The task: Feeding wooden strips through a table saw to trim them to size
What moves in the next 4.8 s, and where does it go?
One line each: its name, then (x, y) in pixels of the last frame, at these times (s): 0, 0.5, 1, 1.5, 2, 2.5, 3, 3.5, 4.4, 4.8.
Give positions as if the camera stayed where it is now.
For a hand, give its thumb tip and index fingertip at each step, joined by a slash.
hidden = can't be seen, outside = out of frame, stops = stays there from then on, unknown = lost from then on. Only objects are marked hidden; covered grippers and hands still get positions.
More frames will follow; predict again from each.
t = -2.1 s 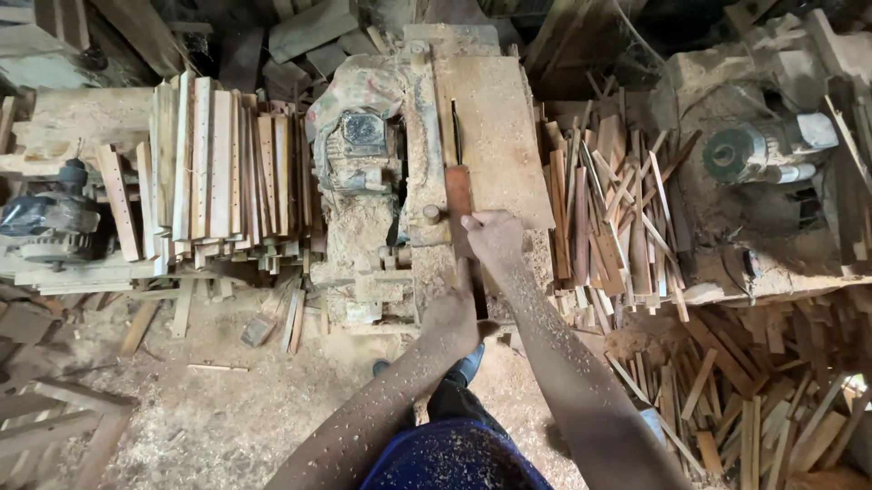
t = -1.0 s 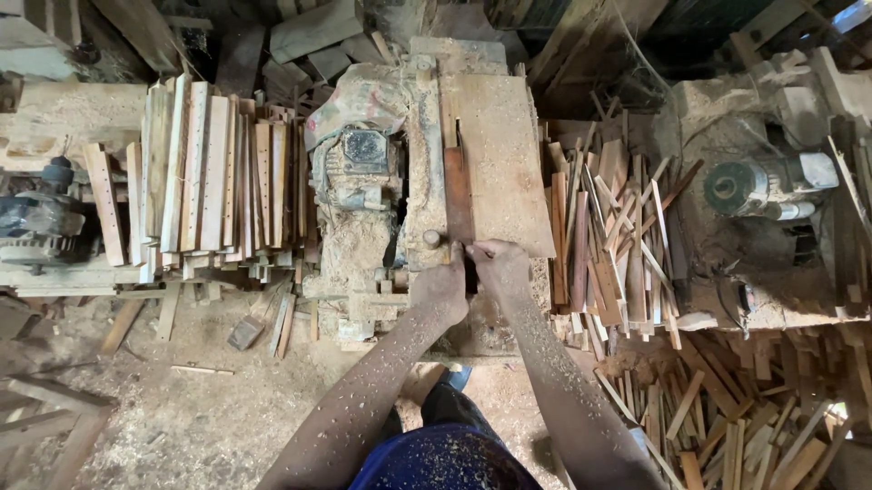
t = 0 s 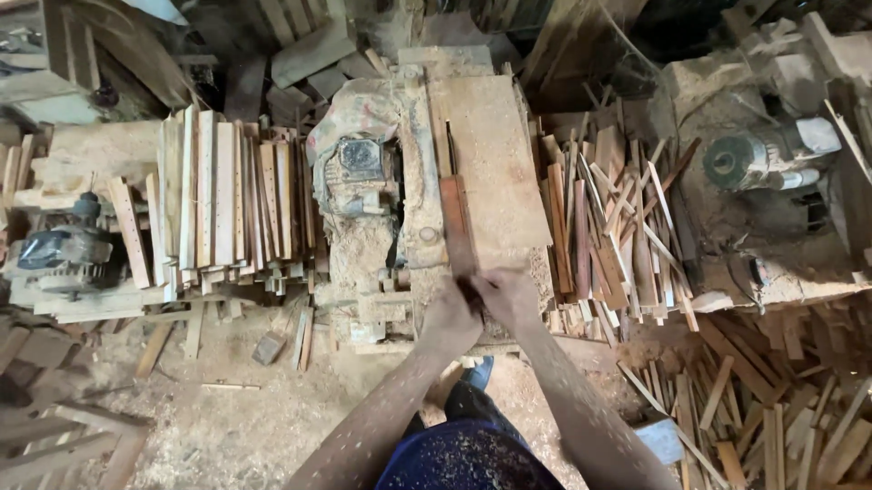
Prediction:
reddish-brown and pale pink wooden strip: (461, 242) (482, 219) (461, 254) (457, 230) (454, 196) (452, 179) (472, 265) (610, 217) (263, 201) (186, 178)
left hand: (489, 306)/(461, 289) (482, 284)/(473, 263) (500, 337)/(463, 286) (475, 315)/(458, 262) (464, 270)/(452, 227) (458, 200)/(459, 217) (483, 323)/(481, 312) (600, 285)/(610, 266) (273, 261)/(255, 268) (208, 236)/(179, 227)
right hand: (474, 281)/(478, 286) (482, 228)/(479, 235) (459, 245)/(463, 238) (455, 220)/(459, 215) (466, 230)/(466, 226) (453, 209)/(457, 204) (480, 310)/(481, 302) (617, 242)/(611, 242) (270, 246)/(269, 237) (186, 221)/(194, 208)

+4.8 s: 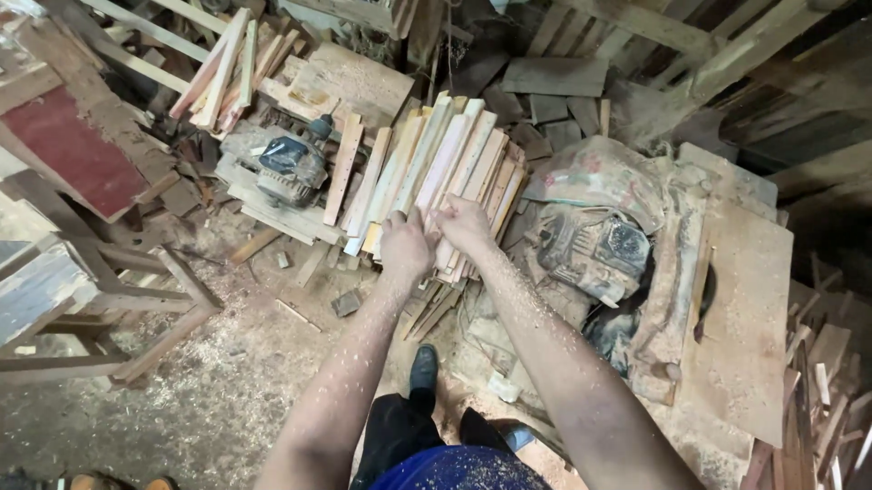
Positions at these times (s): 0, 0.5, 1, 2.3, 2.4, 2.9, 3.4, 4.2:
pink wooden strip: hidden hidden hidden (770, 405) (790, 421) (763, 436) (687, 406) (693, 370)
left hand: (438, 236)/(415, 212) (562, 309)/(563, 281) (780, 434)/(782, 410) (783, 438)/(773, 415) (783, 444)/(777, 424) (759, 458)/(737, 441) outside/(678, 458) (671, 473)/(680, 410)
right hand: (430, 214)/(436, 201) (563, 304)/(568, 281) (795, 423)/(800, 412) (768, 455)/(754, 448) (787, 454)/(770, 451) (789, 470)/(770, 478) (680, 394)/(679, 386) (680, 370)/(677, 359)

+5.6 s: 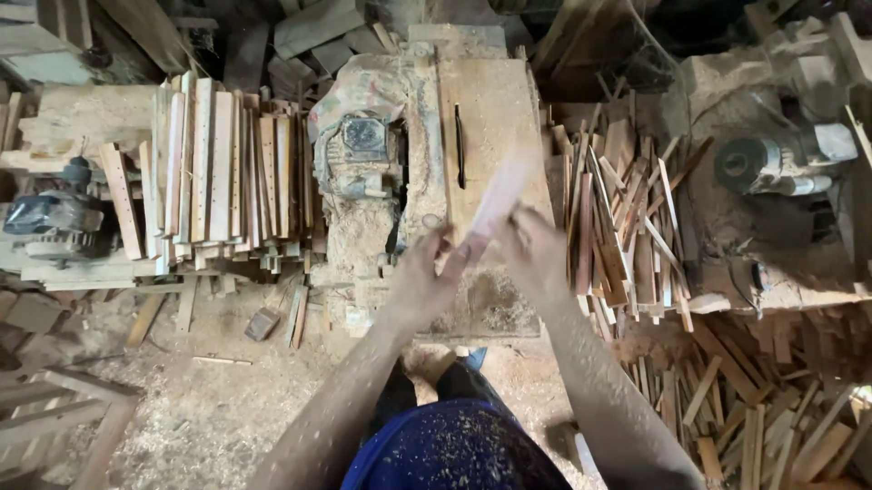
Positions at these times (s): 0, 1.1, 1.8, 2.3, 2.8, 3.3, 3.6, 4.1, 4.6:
pink wooden strip: (493, 211) (459, 206) (456, 166) (458, 186) (429, 204) (178, 170) (102, 160) (92, 167) hidden
left hand: (470, 249)/(455, 228) (479, 300)/(460, 243) (462, 240)/(457, 204) (476, 257)/(466, 237) (434, 278)/(426, 258) (209, 235)/(194, 223) (133, 220)/(120, 206) (158, 210)/(158, 201) (334, 203)/(332, 183)
right hand: (495, 219)/(493, 218) (464, 230)/(463, 229) (454, 219)/(454, 215) (486, 237)/(478, 241) (443, 271)/(442, 257) (216, 227)/(228, 212) (132, 209)/(140, 189) (141, 205)/(127, 183) (351, 206)/(354, 177)

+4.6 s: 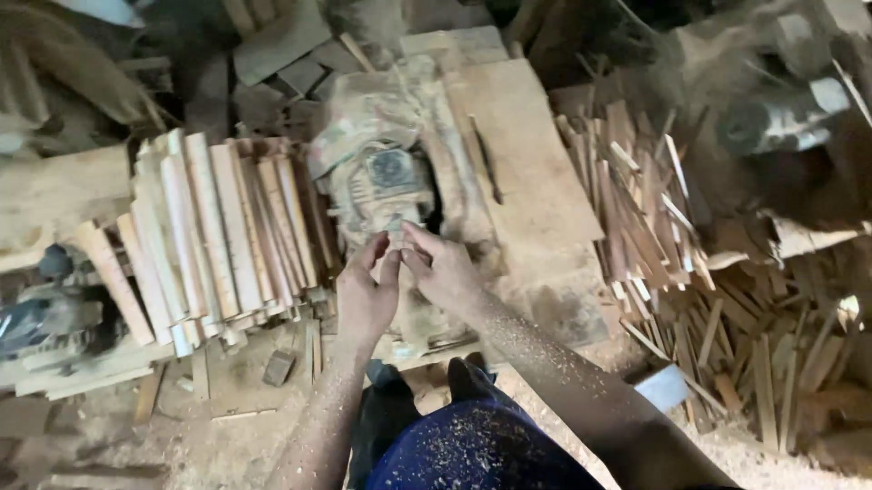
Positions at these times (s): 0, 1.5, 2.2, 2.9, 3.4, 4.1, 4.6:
long grey-brown wooden strip: hidden (583, 243) (520, 277) (510, 241) (506, 216) (500, 214) (584, 314)
left hand: (395, 255)/(385, 233) (594, 265)/(577, 266) (583, 347)/(536, 327) (559, 349)/(530, 289) (540, 317)/(527, 269) (545, 296)/(530, 263) (586, 335)/(597, 384)
right hand: (405, 251)/(403, 220) (593, 290)/(597, 268) (490, 245)/(491, 239) (498, 221)/(496, 219) (504, 244)/(508, 237) (516, 250)/(514, 243) (579, 315)/(574, 298)

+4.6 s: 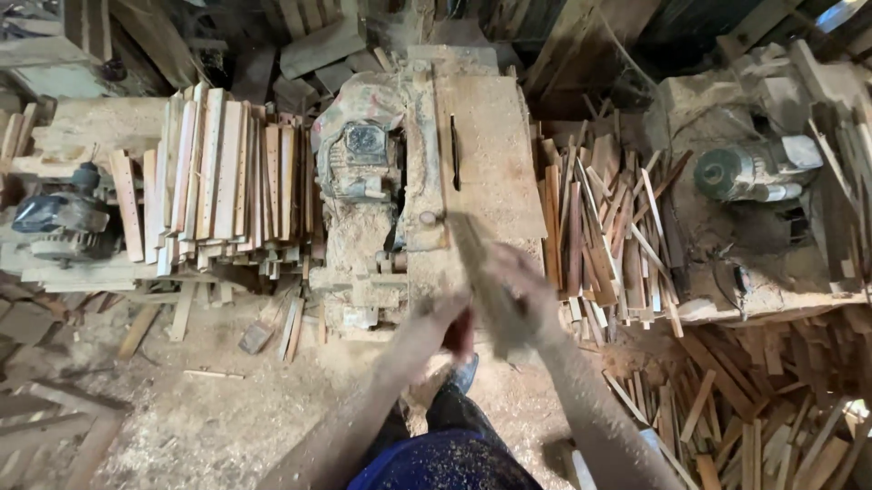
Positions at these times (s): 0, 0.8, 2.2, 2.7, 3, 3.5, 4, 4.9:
long grey-brown wooden strip: (484, 279) (461, 256) (452, 174) (462, 272) (524, 252) (501, 202) (269, 175) (155, 166)
left hand: (472, 290)/(472, 337) (490, 373)/(465, 344) (465, 247)/(454, 212) (482, 336)/(474, 320) (525, 315)/(515, 305) (486, 295)/(473, 277) (289, 262)/(263, 249) (224, 209)/(199, 191)
right hand: (480, 281)/(476, 262) (458, 243)/(467, 237) (456, 204)/(458, 203) (464, 309)/(477, 297) (531, 278)/(535, 271) (484, 257)/(489, 247) (290, 222)/(297, 220) (247, 204)/(253, 193)

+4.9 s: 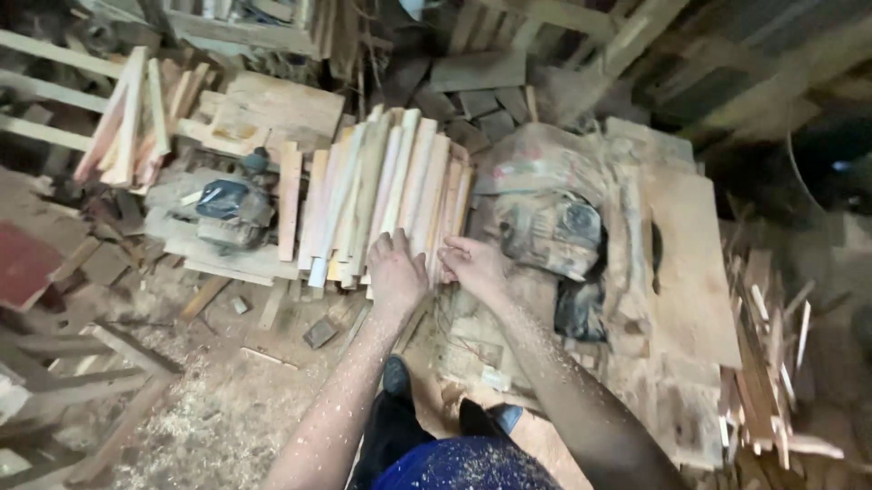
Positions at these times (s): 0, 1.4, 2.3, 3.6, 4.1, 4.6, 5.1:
wide cream wooden strip: hidden (660, 314) (773, 364) (643, 352) (635, 340) (645, 326) (649, 289)
left hand: (423, 258)/(400, 231) (734, 376)/(723, 365) (799, 399)/(755, 376) (668, 437)/(645, 405) (666, 460)/(664, 386) (663, 432)/(661, 365) (655, 370)/(650, 317)
right hand: (444, 256)/(443, 242) (670, 348)/(663, 348) (789, 376)/(747, 373) (624, 342)/(624, 335) (608, 326)/(609, 321) (623, 315)/(623, 310) (633, 318)/(632, 310)

